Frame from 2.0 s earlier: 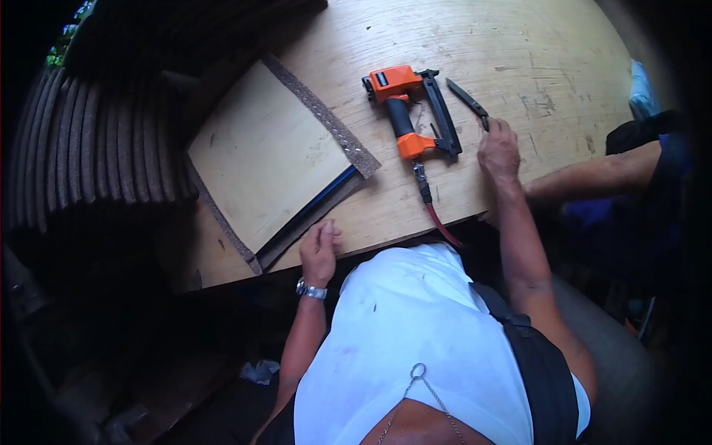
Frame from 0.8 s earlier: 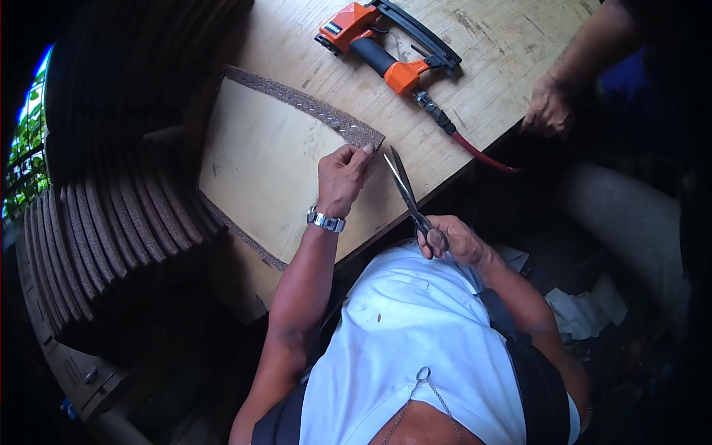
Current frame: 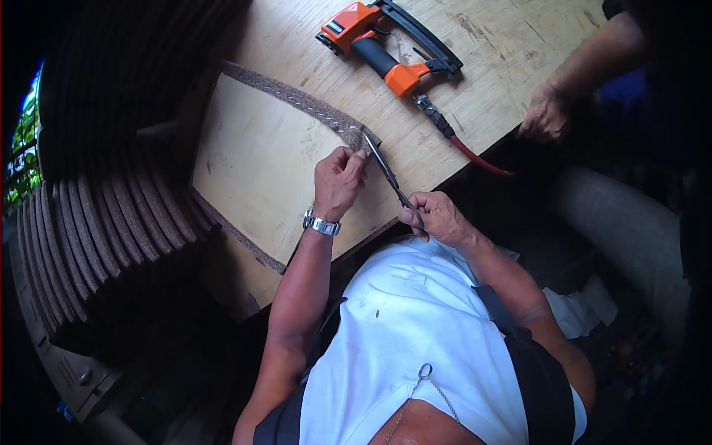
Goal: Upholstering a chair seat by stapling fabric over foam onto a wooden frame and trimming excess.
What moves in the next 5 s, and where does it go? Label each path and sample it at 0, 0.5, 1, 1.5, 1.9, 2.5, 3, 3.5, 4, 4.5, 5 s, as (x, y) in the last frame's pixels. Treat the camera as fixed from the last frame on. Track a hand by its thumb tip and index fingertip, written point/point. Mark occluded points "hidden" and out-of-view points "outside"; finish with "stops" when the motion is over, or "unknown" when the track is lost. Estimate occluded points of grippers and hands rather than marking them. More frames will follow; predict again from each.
wooden seat panel with brown fabric: (276, 162) (275, 164) (269, 158) (259, 163) (255, 168) (258, 169) (260, 165) (258, 150) (270, 151) (250, 138) (250, 138)
orange pneumatic staple gun: (384, 47) (384, 47) (384, 47) (379, 36) (403, 56) (424, 158) (403, 148) (421, 154) (410, 135) (398, 128) (398, 128)
large black-handled scissors: (395, 186) (483, 89) (476, 43) (476, 43) (476, 43) (476, 43) (476, 43) (476, 43) (476, 43) (495, 38) (397, 74)
left hand: (366, 148)/(367, 163) (355, 152)/(348, 161) (350, 160)/(344, 166) (355, 162)/(352, 161) (353, 155)/(348, 155) (345, 147)/(339, 150) (347, 145)/(338, 146) (278, 103)/(282, 101) (278, 228)/(258, 220) (271, 227)/(262, 228) (328, 214)/(323, 217)
right hand: (399, 209)/(411, 219) (480, 126)/(505, 124) (428, 33)/(451, 27) (370, 63)/(397, 29) (428, 90)/(424, 67) (446, 209)/(427, 180) (428, 193)/(426, 177) (474, 187)/(448, 130) (448, 169)/(416, 124) (498, 53)/(514, 52) (427, 88)/(431, 89)

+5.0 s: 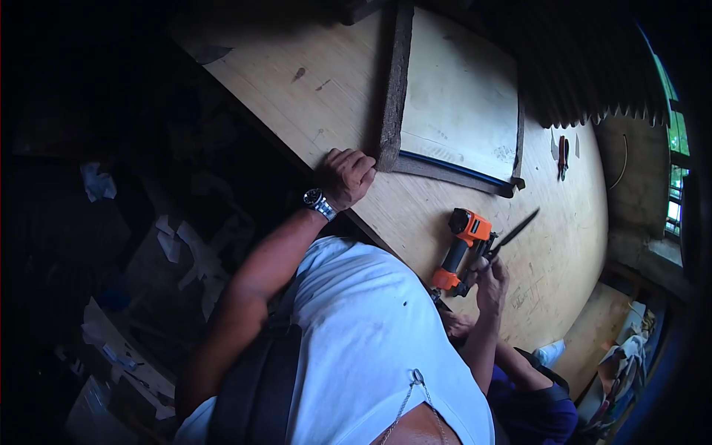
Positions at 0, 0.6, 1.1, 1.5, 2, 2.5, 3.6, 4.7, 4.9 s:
wooden seat panel with brown fabric: (456, 102) (456, 102) (456, 102) (461, 108) (459, 108) (447, 101) (439, 98) (447, 103) (449, 104)
large black-handled scissors: (498, 247) (401, 208) (400, 200) (417, 247) (412, 217) (418, 208) (406, 214) stops
left hand: (370, 168)/(369, 164) (365, 171)/(365, 168) (361, 174)/(363, 171) (372, 143)/(397, 145) (378, 138)/(378, 145) (382, 136)/(393, 144) (393, 140)/(390, 140) (371, 134)/(381, 133) (373, 140)/(381, 133)
right hand: (482, 259)/(481, 261) (391, 247)/(420, 241) (386, 237)/(413, 237) (402, 276)/(423, 276) (390, 243)/(405, 245) (389, 225)/(399, 231) (393, 163)/(398, 162) (385, 157)/(383, 162) (383, 159)/(381, 164)

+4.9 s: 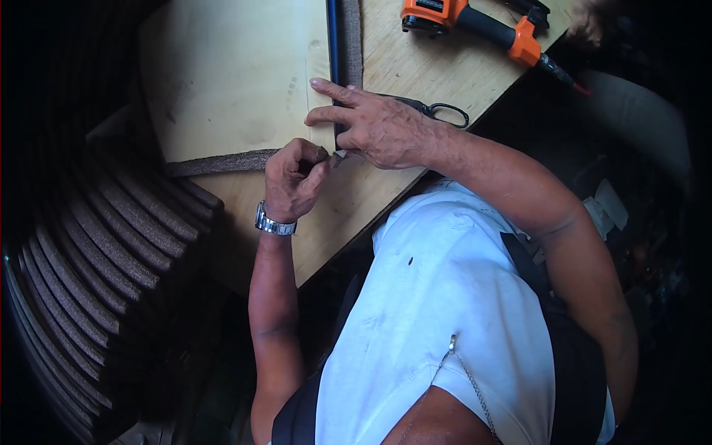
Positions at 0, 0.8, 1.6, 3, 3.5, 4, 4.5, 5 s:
wooden seat panel with brown fabric: (245, 76) (232, 99) (237, 95) (227, 92) (231, 95) (232, 90) (228, 84) (233, 71)
orange pneumatic staple gun: (478, 22) outside (395, 201) (379, 182) (474, 2) outside stops
large black-handled scissors: (423, 109) (423, 109) (423, 109) (423, 109) (423, 109) (412, 105) (413, 106) (452, 120)
left hand: (331, 165)/(321, 160) (333, 144)/(328, 133) (333, 135)/(332, 129) (327, 135)/(328, 129) (326, 156)/(322, 154) (317, 143)/(309, 142) (358, 149)/(349, 137) (300, 148)/(291, 127)
right hand: (351, 149)/(358, 148) (485, 35)/outside (406, 231)/(401, 202) (399, 208)/(403, 184) (499, 35)/outside (454, 125)/(441, 99) (445, 130)/(445, 111) (469, 149)/(466, 139)

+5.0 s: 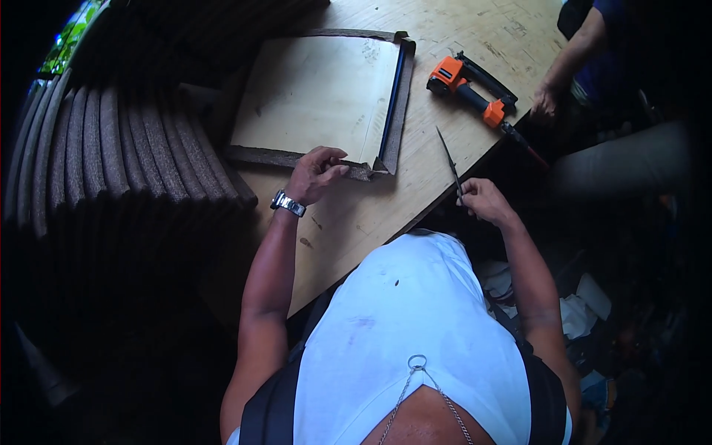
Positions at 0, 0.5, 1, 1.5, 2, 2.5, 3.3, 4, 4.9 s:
wooden seat panel with brown fabric: (323, 100) (317, 105) (314, 103) (313, 104) (308, 106) (312, 106) (321, 102) stops
large black-handled scissors: (454, 170) (432, 209) (425, 190) (416, 153) (391, 148) (410, 167) (406, 195) (392, 191) (426, 179)
left hand: (346, 169)/(343, 155) (355, 183)/(358, 176) (352, 181)/(362, 174) (365, 178)/(368, 170) (364, 179)/(365, 173) (363, 170)/(363, 165) (352, 183)/(359, 179) (368, 173)/(370, 173) (342, 199)/(339, 193)
right hand: (465, 197)/(463, 192) (453, 238)/(458, 219) (449, 217)/(452, 201) (458, 151)/(454, 143) (423, 135)/(424, 129) (450, 176)/(452, 166) (428, 230)/(439, 213) (407, 221)/(419, 210) (460, 202)/(464, 186)

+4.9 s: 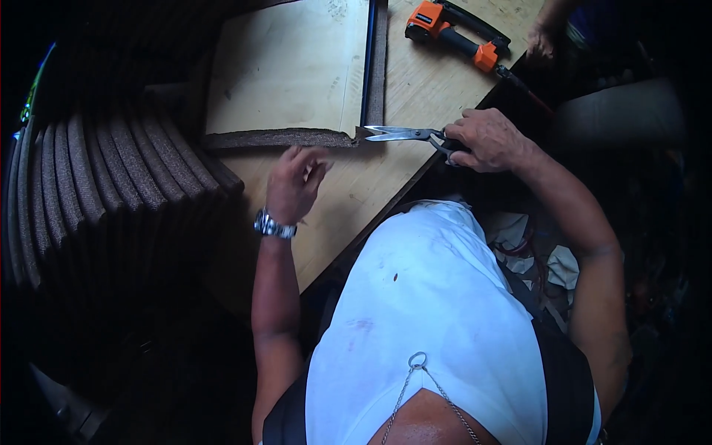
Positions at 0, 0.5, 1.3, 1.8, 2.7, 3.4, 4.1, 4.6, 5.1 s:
wooden seat panel with brown fabric: (295, 69) (302, 67) (293, 68) (301, 71) (295, 69) (298, 78) (283, 80) (285, 86) (314, 72)
large black-handled scissors: (418, 135) (401, 133) (465, 165) (508, 56) (423, 66) (448, 67) outside stops
small triangular fabric scrap: hidden hidden (377, 228) (393, 132) (393, 132) (393, 132) hidden hidden hidden
left hand: (329, 169)/(325, 163) (354, 139)/(355, 138) (368, 215)/(365, 214) (340, 139)/(338, 111) (373, 65)/(370, 67) (374, 139)/(370, 141) (415, 109)/(408, 100) (400, 105)/(397, 89) (414, 114)/(404, 85)
right hand: (459, 157)/(461, 139) (446, 145)/(447, 130) (484, 198)/(489, 189) (528, 90)/(530, 88) (465, 83)/(462, 69) (480, 83)/(480, 74) (441, 47)/(427, 41) (401, 91)/(388, 86) (425, 96)/(419, 92)

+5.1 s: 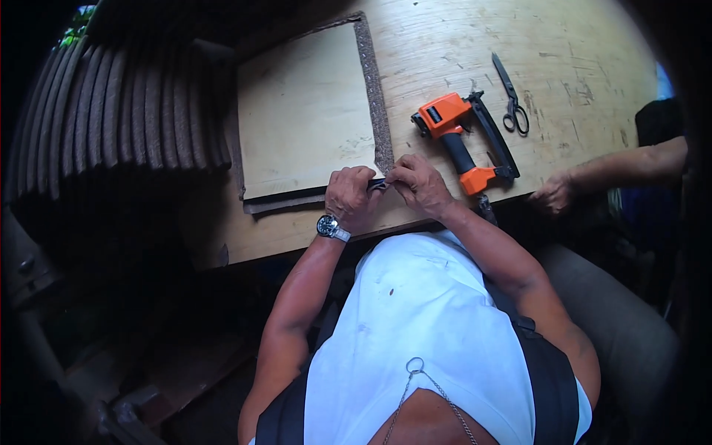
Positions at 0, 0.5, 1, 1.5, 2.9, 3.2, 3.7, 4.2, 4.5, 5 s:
wooden seat panel with brown fabric: (311, 117) (312, 116) (316, 119) (319, 121) (326, 127) (328, 131) (324, 123) (320, 121) (328, 127) (336, 131)
orange pneumatic staple gun: (465, 139) (465, 139) (465, 139) (465, 139) (407, 270) (396, 276) (394, 255) (395, 250) (411, 239) (438, 216)
left hand: (379, 190)/(378, 167) (382, 195)/(390, 183) (390, 187)/(393, 178) (399, 181)/(405, 176) (397, 204)/(403, 185) (396, 198)/(406, 166) (393, 195)/(405, 167) (389, 185)/(405, 164) (286, 146)/(281, 126) (261, 193)/(261, 177)
right hand: (397, 181)/(393, 176) (367, 132)/(361, 107) (369, 136)/(363, 103) (378, 129)/(368, 111) (399, 296)/(415, 279) (381, 291)/(402, 276) (378, 273)/(397, 261) (384, 265)/(403, 251) (392, 255)/(407, 250) (418, 232)/(431, 226)

